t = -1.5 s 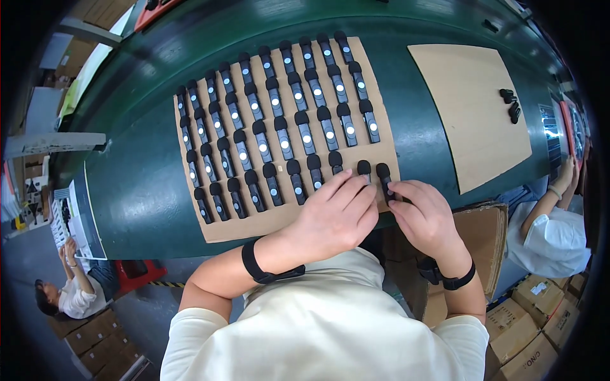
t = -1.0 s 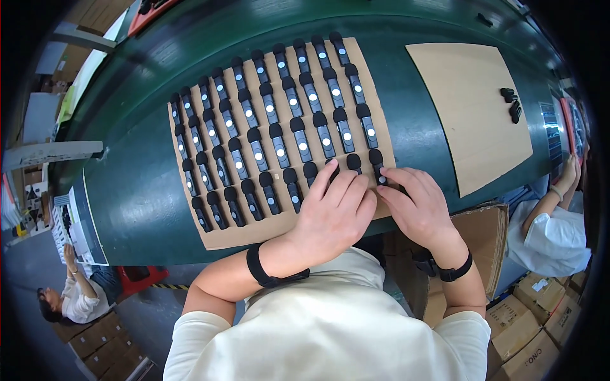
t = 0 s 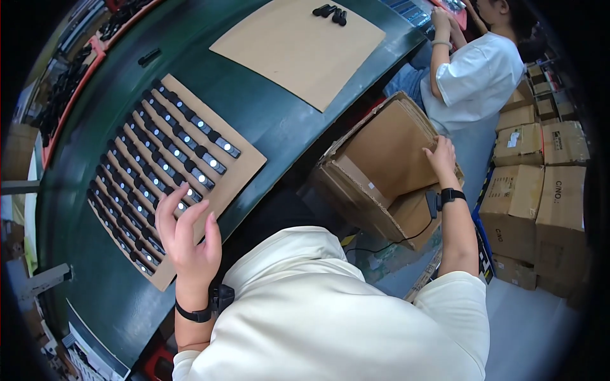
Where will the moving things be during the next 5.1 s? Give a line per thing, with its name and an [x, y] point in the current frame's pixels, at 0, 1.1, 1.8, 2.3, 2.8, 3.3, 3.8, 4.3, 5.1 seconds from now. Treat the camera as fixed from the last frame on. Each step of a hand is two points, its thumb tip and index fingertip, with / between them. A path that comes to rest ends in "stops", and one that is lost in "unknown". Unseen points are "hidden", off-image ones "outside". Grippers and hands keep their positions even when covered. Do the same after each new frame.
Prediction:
creased cardboard sheet: [391, 152] hidden [126, 223] [136, 214] [141, 209] [144, 207] [146, 205] [143, 210] [132, 242]
left hand: [207, 218]/[204, 206] [170, 318]/[151, 303] [104, 278]/[97, 269] [109, 266]/[103, 259] [107, 251]/[113, 249] [109, 247]/[113, 247] [113, 247]/[116, 246] [111, 251]/[114, 250] [108, 276]/[109, 273]

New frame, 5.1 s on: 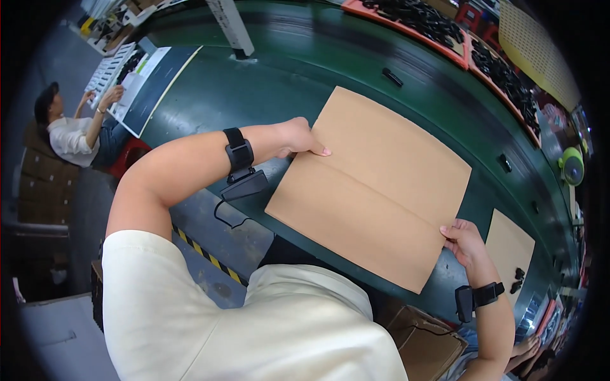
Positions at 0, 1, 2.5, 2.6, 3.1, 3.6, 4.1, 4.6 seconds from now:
creased cardboard sheet: [375, 188] [234, 124] [214, 112] [213, 112] [207, 101] [372, 178] [393, 192] [398, 186]
black clip-on microphone: [393, 77] [393, 77] [393, 77] [393, 77] [393, 77] [393, 77] [393, 77] [385, 111]
left hand: [328, 155]/[315, 145] [183, 103]/[185, 100] [165, 83]/[164, 88] [164, 83]/[163, 87] [137, 76]/[142, 75] [302, 178]/[292, 135] [348, 104]/[345, 86] [303, 47]/[303, 44]
right hand: [441, 227]/[437, 223] [264, 130]/[268, 131] [230, 115]/[251, 105] [227, 113]/[246, 103] [248, 109]/[264, 94] [426, 243]/[459, 211] [437, 250]/[465, 224] [495, 189]/[506, 171]

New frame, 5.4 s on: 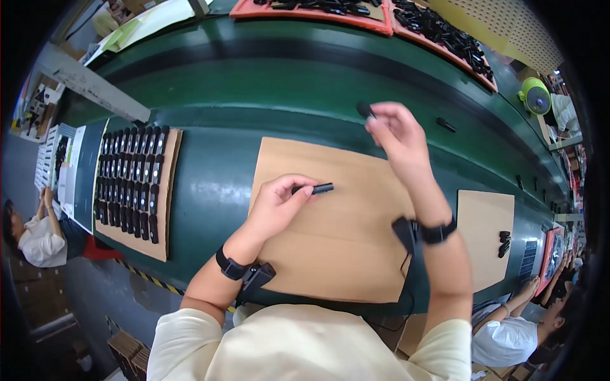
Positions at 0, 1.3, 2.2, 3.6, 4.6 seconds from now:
black clip-on microphone: [314, 189] [321, 217] [319, 221] [338, 218] [271, 155]
black clip-on microphone: [369, 113] [367, 223] [365, 228] [357, 217] [294, 163]
left hand: [310, 193]/[314, 184] [319, 226]/[327, 209] [317, 226]/[326, 212] [332, 227]/[336, 213] [262, 177]/[260, 162]
right hand: [368, 124]/[369, 113] [357, 231]/[365, 216] [357, 236]/[365, 223] [353, 225]/[360, 210] [292, 187]/[285, 172]

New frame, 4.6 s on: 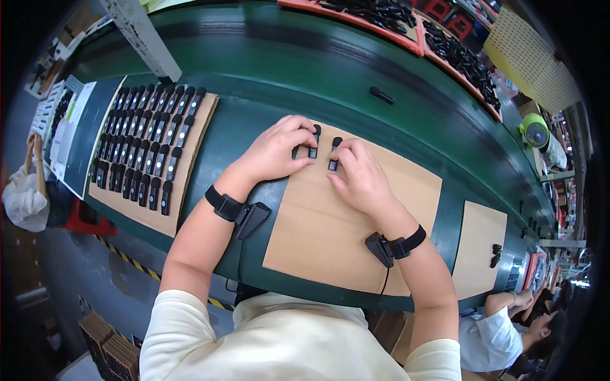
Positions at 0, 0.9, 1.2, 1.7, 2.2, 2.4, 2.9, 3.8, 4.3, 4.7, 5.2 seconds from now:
black clip-on microphone: [335, 153] [334, 144] [333, 144] [334, 139] stops
black clip-on microphone: [382, 95] [382, 95] [382, 95] [382, 95] [380, 94] [401, 155] [377, 177] [368, 200] [363, 216] [364, 222] [366, 222]
left hand: [308, 160]/[312, 143] [307, 151]/[317, 119] [306, 153]/[316, 120] [302, 153]/[312, 123] [306, 154]/[315, 121] [311, 156]/[319, 120] [339, 157]/[354, 119] [384, 208]/[400, 177] [377, 220]/[380, 204] [373, 222]/[382, 207] [373, 224]/[379, 209]
right hand: [336, 174]/[336, 157] [332, 159]/[333, 126] [333, 156]/[336, 120] [351, 94]/[357, 76] [372, 108]/[374, 100] [404, 173]/[403, 157] [407, 188]/[401, 178] [397, 210]/[403, 197] [385, 223]/[397, 205] [383, 223]/[395, 210] [382, 227]/[394, 214]

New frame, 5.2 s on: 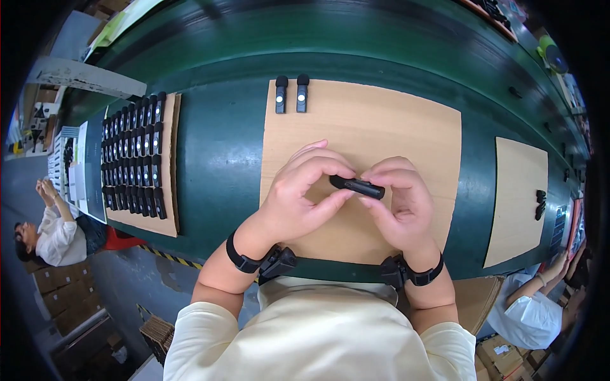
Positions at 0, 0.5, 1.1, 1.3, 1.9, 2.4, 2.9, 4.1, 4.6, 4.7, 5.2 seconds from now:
black clip-on microphone: [357, 186] [354, 185] [323, 103] [319, 109] [325, 95] stops
black clip-on microphone: [515, 92] [515, 92] [515, 92] [515, 92] [515, 92] [485, 72] [362, 166] [328, 212] [337, 166] [344, 137] [338, 106]
left hand: [347, 194]/[348, 175] [343, 195]/[343, 171] [323, 187]/[320, 160] [320, 186]/[318, 160] [328, 174]/[323, 157] [331, 166]/[329, 149] [346, 189]/[341, 155] [336, 212]/[337, 191] [335, 189]/[331, 164] [333, 184]/[325, 161] [324, 188]/[321, 167]
right hand: [360, 197]/[369, 179] [354, 195]/[356, 181] [330, 123]/[324, 109] [322, 130]/[316, 118] [377, 92]/[376, 72] [486, 81]/[490, 72] [391, 175]/[390, 151] [356, 211]/[367, 191] [359, 174]/[355, 153] [363, 148]/[358, 130] [347, 130]/[343, 118]

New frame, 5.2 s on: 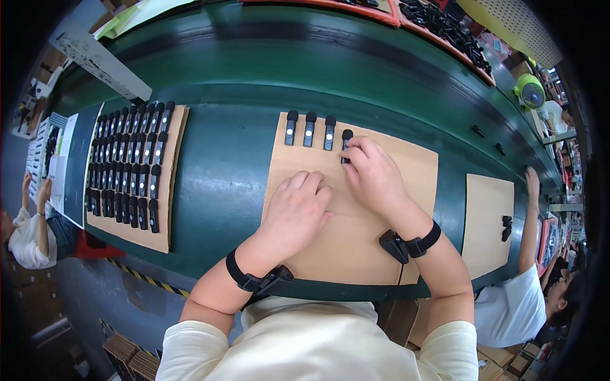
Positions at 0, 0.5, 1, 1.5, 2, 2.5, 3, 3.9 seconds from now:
black clip-on microphone: [478, 131] [478, 131] [467, 126] [391, 187] [373, 225] [367, 227] [362, 228] [385, 162]
left hand: [326, 215]/[327, 196] [328, 211]/[329, 193] [329, 206]/[331, 190] [333, 210]/[335, 188] [346, 228]/[353, 209] [348, 229]/[354, 211] [344, 228]/[348, 213] [334, 212]/[331, 195]
right hand: [349, 166]/[348, 156] [377, 144]/[378, 125] [464, 130]/[467, 122] [377, 194]/[376, 183] [361, 227]/[367, 210] [359, 228]/[365, 213] [360, 230]/[363, 216] [374, 177]/[374, 137]

